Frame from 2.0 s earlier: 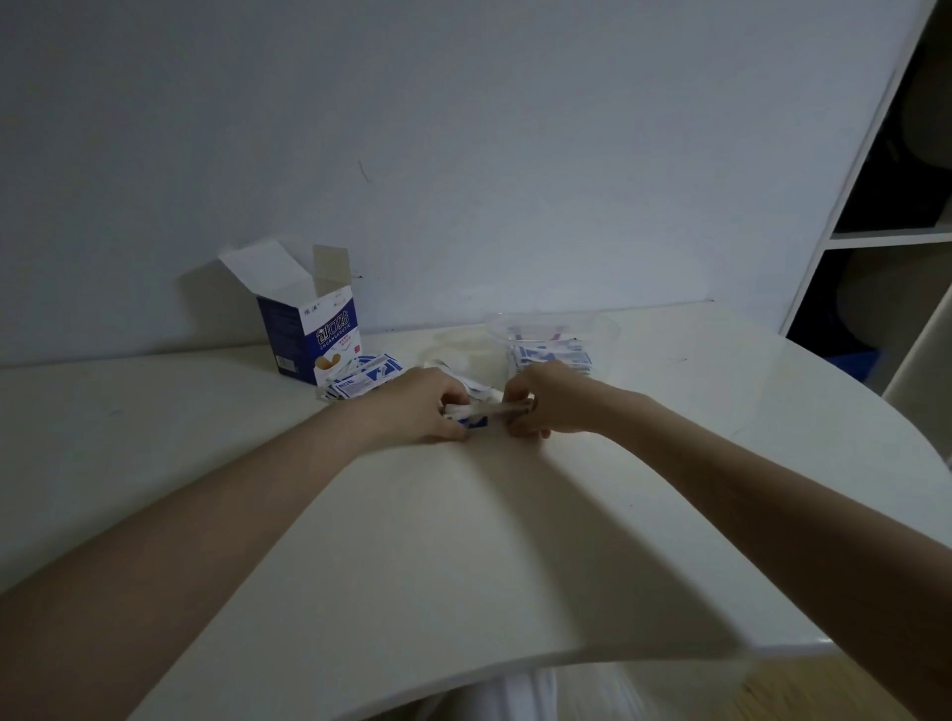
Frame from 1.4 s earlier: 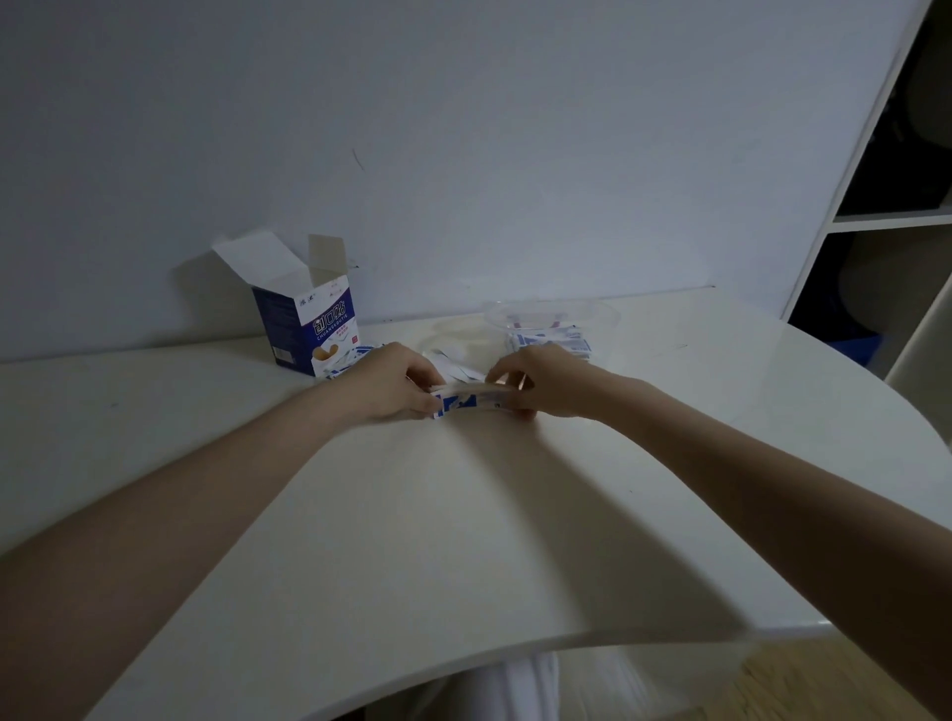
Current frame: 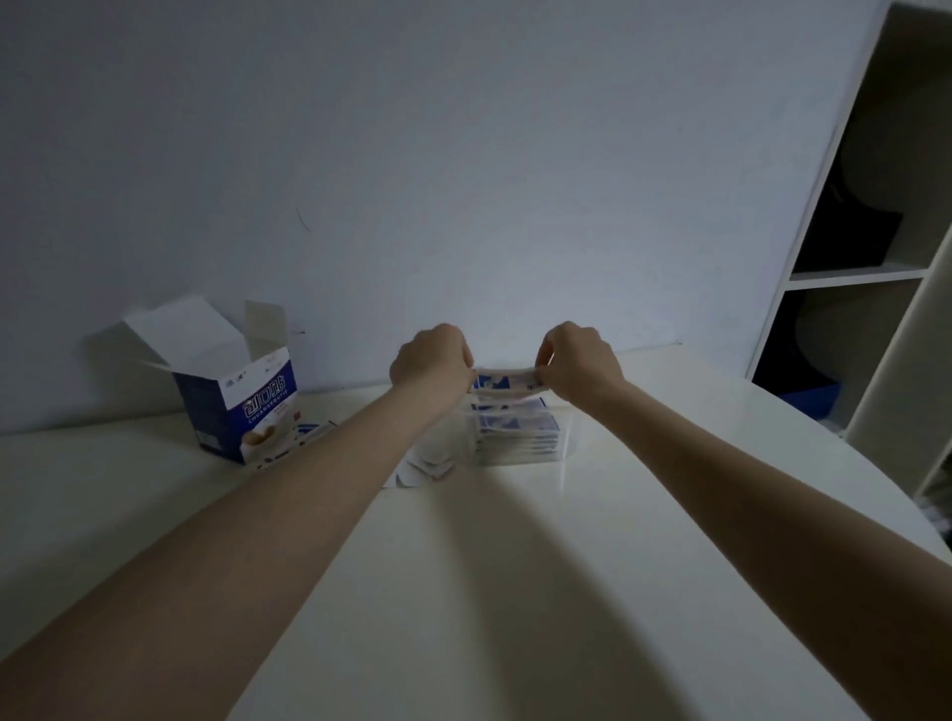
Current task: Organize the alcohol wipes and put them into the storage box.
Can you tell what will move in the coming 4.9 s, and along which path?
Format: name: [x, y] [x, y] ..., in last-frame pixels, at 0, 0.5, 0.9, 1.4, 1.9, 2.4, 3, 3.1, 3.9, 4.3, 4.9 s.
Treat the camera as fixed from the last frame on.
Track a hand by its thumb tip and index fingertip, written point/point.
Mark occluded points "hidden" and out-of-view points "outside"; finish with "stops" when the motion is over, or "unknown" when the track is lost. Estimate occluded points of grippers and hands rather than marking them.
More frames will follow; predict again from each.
bunch of blue-and-white wipe packets: [506, 382] [515, 403] [513, 406] [513, 406] [513, 406] [513, 406] [513, 406] [513, 406] [513, 406] hidden hidden
bunch of blue-and-white wipe packets: hidden hidden hidden hidden [385, 431] [392, 443] [413, 430] [404, 434] [428, 400] [414, 463] [455, 427]
left hand: [459, 371]/[464, 362] [470, 381]/[465, 380] [470, 362]/[465, 369] [352, 450]/[358, 443] [351, 468]/[348, 440] [385, 439]/[395, 413] [379, 452]/[385, 445] [379, 453]/[393, 434] [392, 455]/[406, 455] [374, 477]/[386, 486] [420, 420]/[422, 418]
right hand: [545, 369]/[542, 365] [548, 382]/[542, 380] [548, 361]/[543, 365] [356, 454]/[402, 422] [424, 426]/[410, 414] [387, 442]/[390, 431] [413, 428]/[415, 433] [407, 436]/[407, 439] [383, 442]/[385, 442] [435, 439]/[421, 425] [490, 422]/[488, 425]

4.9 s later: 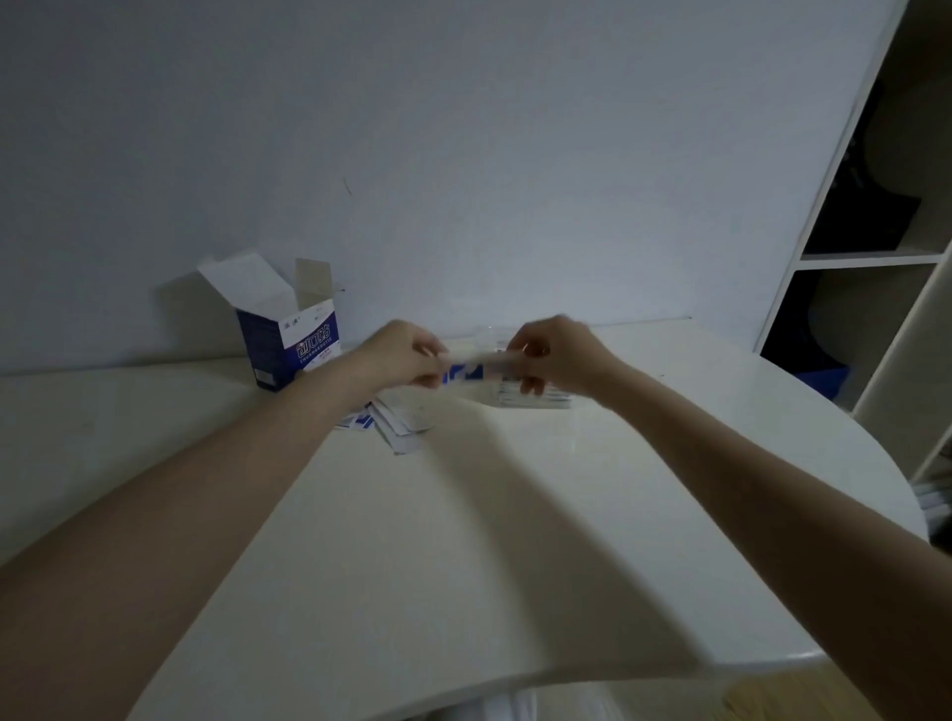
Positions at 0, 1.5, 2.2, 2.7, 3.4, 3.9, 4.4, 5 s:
bunch of blue-and-white wipe packets: [479, 370] [533, 352] stops
bunch of blue-and-white wipe packets: hidden hidden [416, 381] [411, 375] [388, 368] [399, 419] [426, 414] [401, 366]
left hand: [449, 362]/[450, 361] [409, 335]/[423, 340] [398, 384]/[407, 359] [393, 369]/[401, 369] [374, 369]/[347, 378] [370, 404]/[366, 396] [380, 405]/[374, 386] [387, 391]/[369, 389]
right hand: [510, 365]/[508, 368] [422, 360]/[432, 356] [407, 381]/[419, 379] [410, 368]/[408, 387] [399, 363]/[403, 342] [418, 413]/[410, 403] [439, 411]/[429, 410] [391, 378]/[388, 370]

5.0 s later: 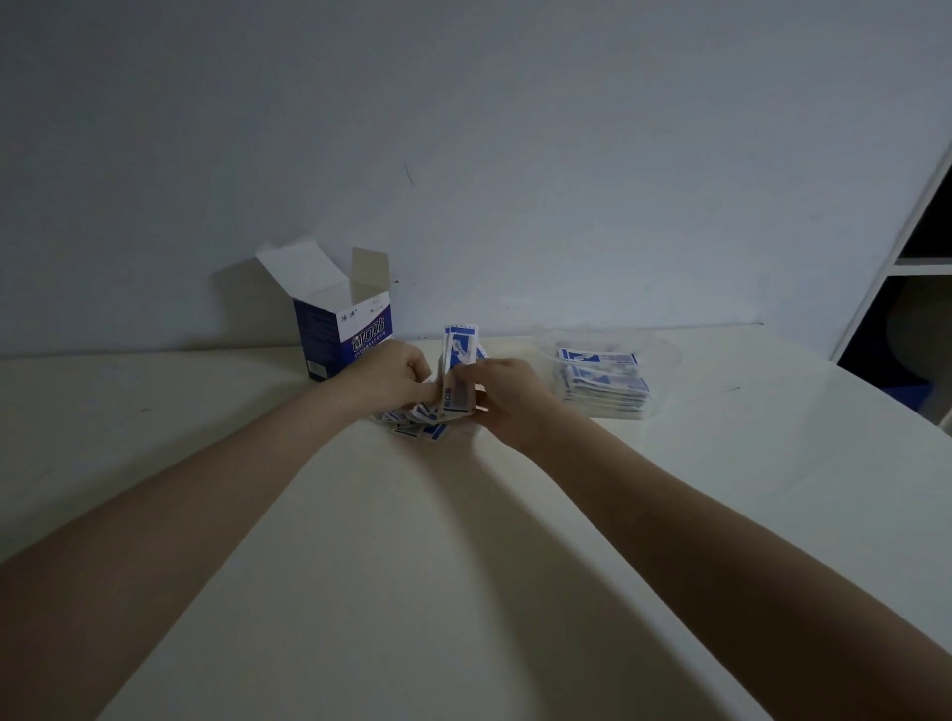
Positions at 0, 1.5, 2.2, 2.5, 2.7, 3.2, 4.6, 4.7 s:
bunch of blue-and-white wipe packets: [461, 367] [498, 437] [539, 375] [618, 315] [624, 354] [628, 358] [609, 361] [609, 361]
bunch of blue-and-white wipe packets: hidden hidden hidden hidden hidden hidden [446, 406] [470, 407]
left hand: [445, 393]/[428, 390] [476, 445]/[479, 439] [484, 364]/[486, 363] [561, 311]/[557, 312] [567, 339]/[570, 334] [550, 345]/[558, 358] [435, 424]/[437, 397] [442, 421]/[447, 396]
right hand: [451, 379]/[447, 370] [508, 428]/[501, 410] [569, 371]/[554, 370] [646, 302]/[639, 299] [651, 345]/[645, 344] [645, 344]/[665, 357] [464, 412]/[457, 401] [479, 413]/[478, 407]

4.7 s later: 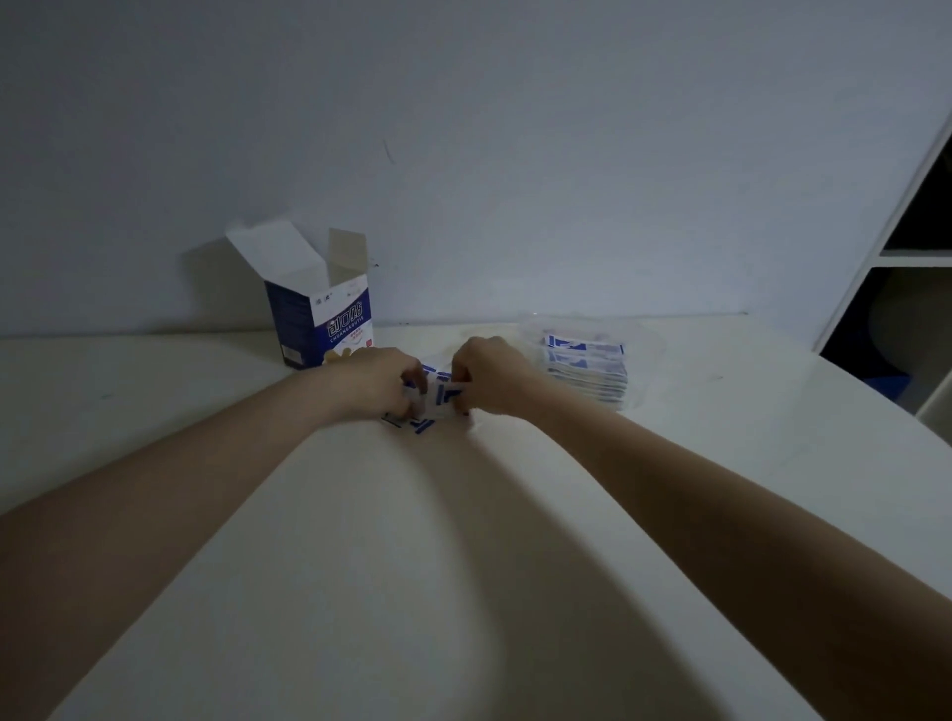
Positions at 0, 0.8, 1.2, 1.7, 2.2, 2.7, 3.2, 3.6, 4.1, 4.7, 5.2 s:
bunch of blue-and-white wipe packets: [449, 394] [483, 375] [457, 361] [512, 429] [472, 414] [444, 379] [473, 345] [459, 353] [478, 340] [523, 418] [586, 291]
left hand: [420, 408]/[427, 383] [411, 361]/[418, 369] [422, 334]/[436, 331] [433, 404]/[406, 403] [432, 413]/[416, 405] [409, 393]/[396, 382] [406, 372]/[402, 363] [449, 371]/[447, 367] [452, 392]/[452, 380] [488, 421]/[492, 417] [542, 291]/[541, 282]
right hand: [459, 400]/[458, 395] [476, 353]/[485, 366] [452, 346]/[455, 342] [494, 412]/[501, 412] [468, 399]/[477, 403] [448, 368]/[462, 369] [468, 323]/[460, 318] [453, 322]/[448, 317] [478, 314]/[477, 294] [565, 435]/[556, 430] [623, 291]/[616, 290]

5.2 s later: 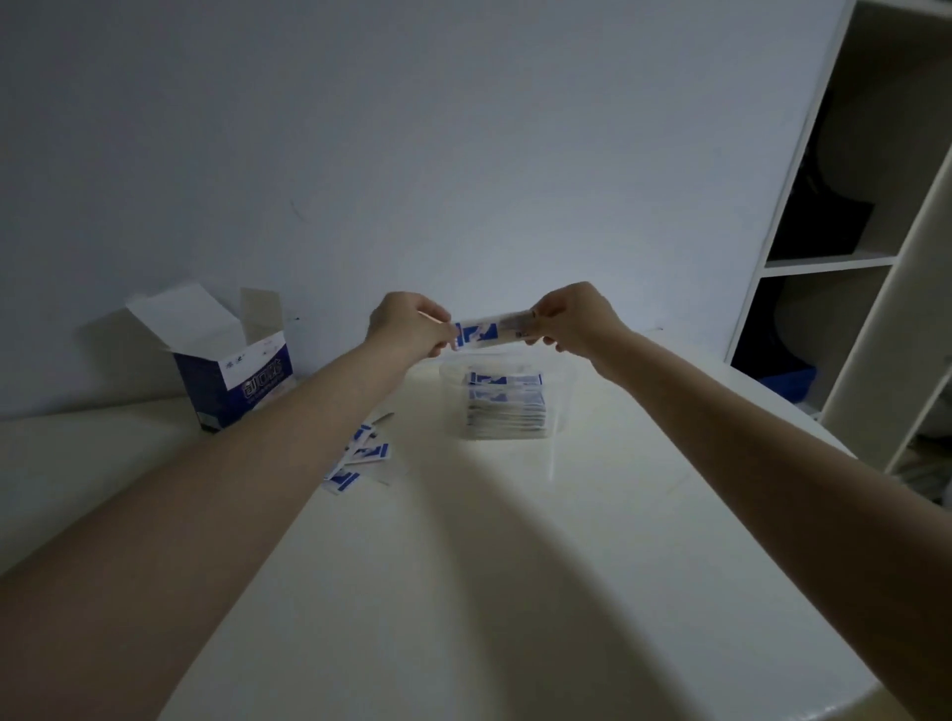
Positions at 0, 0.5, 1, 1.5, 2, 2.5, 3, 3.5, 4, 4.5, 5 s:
bunch of blue-and-white wipe packets: [494, 330] [505, 383] stops
bunch of blue-and-white wipe packets: hidden hidden hidden [347, 434] [348, 401] [383, 373] [388, 416] [400, 467] [344, 422] [410, 432] [384, 412]
left hand: [454, 333]/[452, 324] [456, 369]/[459, 375] [441, 320]/[440, 335] [333, 477]/[322, 427] [349, 422]/[345, 409] [334, 393]/[338, 386] [340, 404]/[345, 400] [360, 452]/[350, 420] [348, 438]/[321, 439] [355, 440]/[330, 450] [340, 481]/[330, 459]
right hand: [529, 326]/[524, 325] [548, 369]/[535, 369] [516, 330]/[512, 342] [328, 449]/[370, 412] [346, 413]/[353, 386] [363, 352]/[360, 350] [368, 400]/[372, 384] [407, 459]/[403, 459] [354, 403]/[349, 401] [409, 423]/[411, 438] [403, 411]/[381, 385]

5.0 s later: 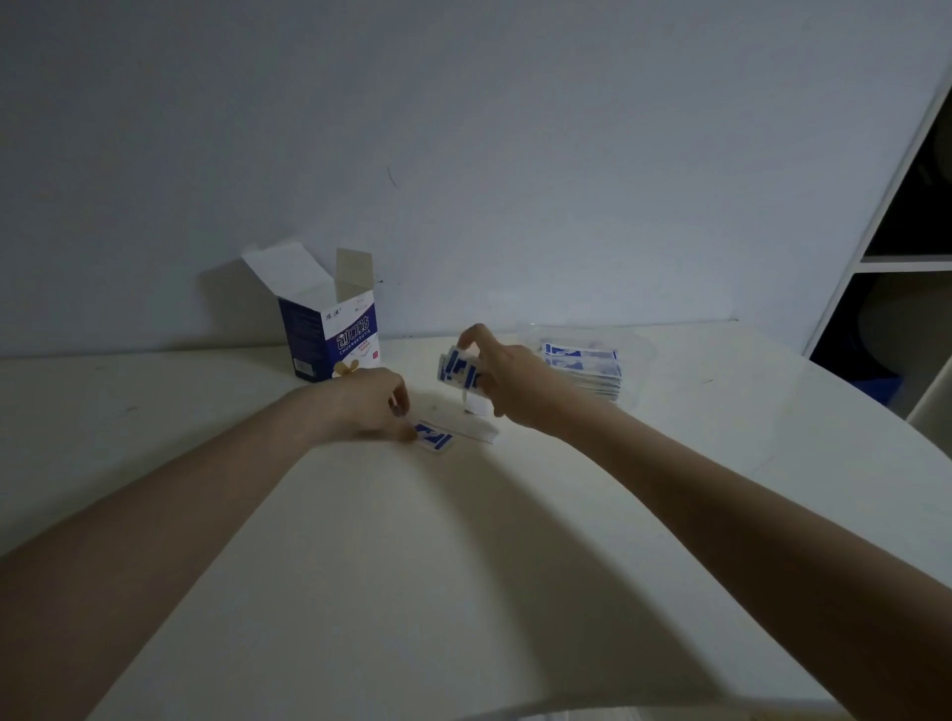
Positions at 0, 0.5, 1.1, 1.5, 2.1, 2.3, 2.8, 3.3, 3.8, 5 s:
bunch of blue-and-white wipe packets: [467, 372] [457, 360] [512, 410] [534, 386] [507, 348] [524, 404] [524, 417] [512, 410] [493, 430] [548, 437]
left hand: [420, 433]/[409, 413] [438, 363]/[438, 356] [465, 426]/[473, 415] [464, 380]/[460, 391] [461, 346]/[470, 361] [488, 394]/[497, 385] [467, 383]/[460, 376] [439, 412]/[443, 397] [470, 447]/[478, 428] [505, 443]/[509, 436]
right hand: [485, 372]/[465, 346] [448, 350]/[451, 347] [526, 411]/[512, 413] [533, 375]/[537, 385] [519, 338]/[512, 339] [546, 387]/[538, 404] [535, 412]/[526, 412] [517, 407]/[511, 421] [515, 428]/[500, 409] [557, 442]/[576, 438]

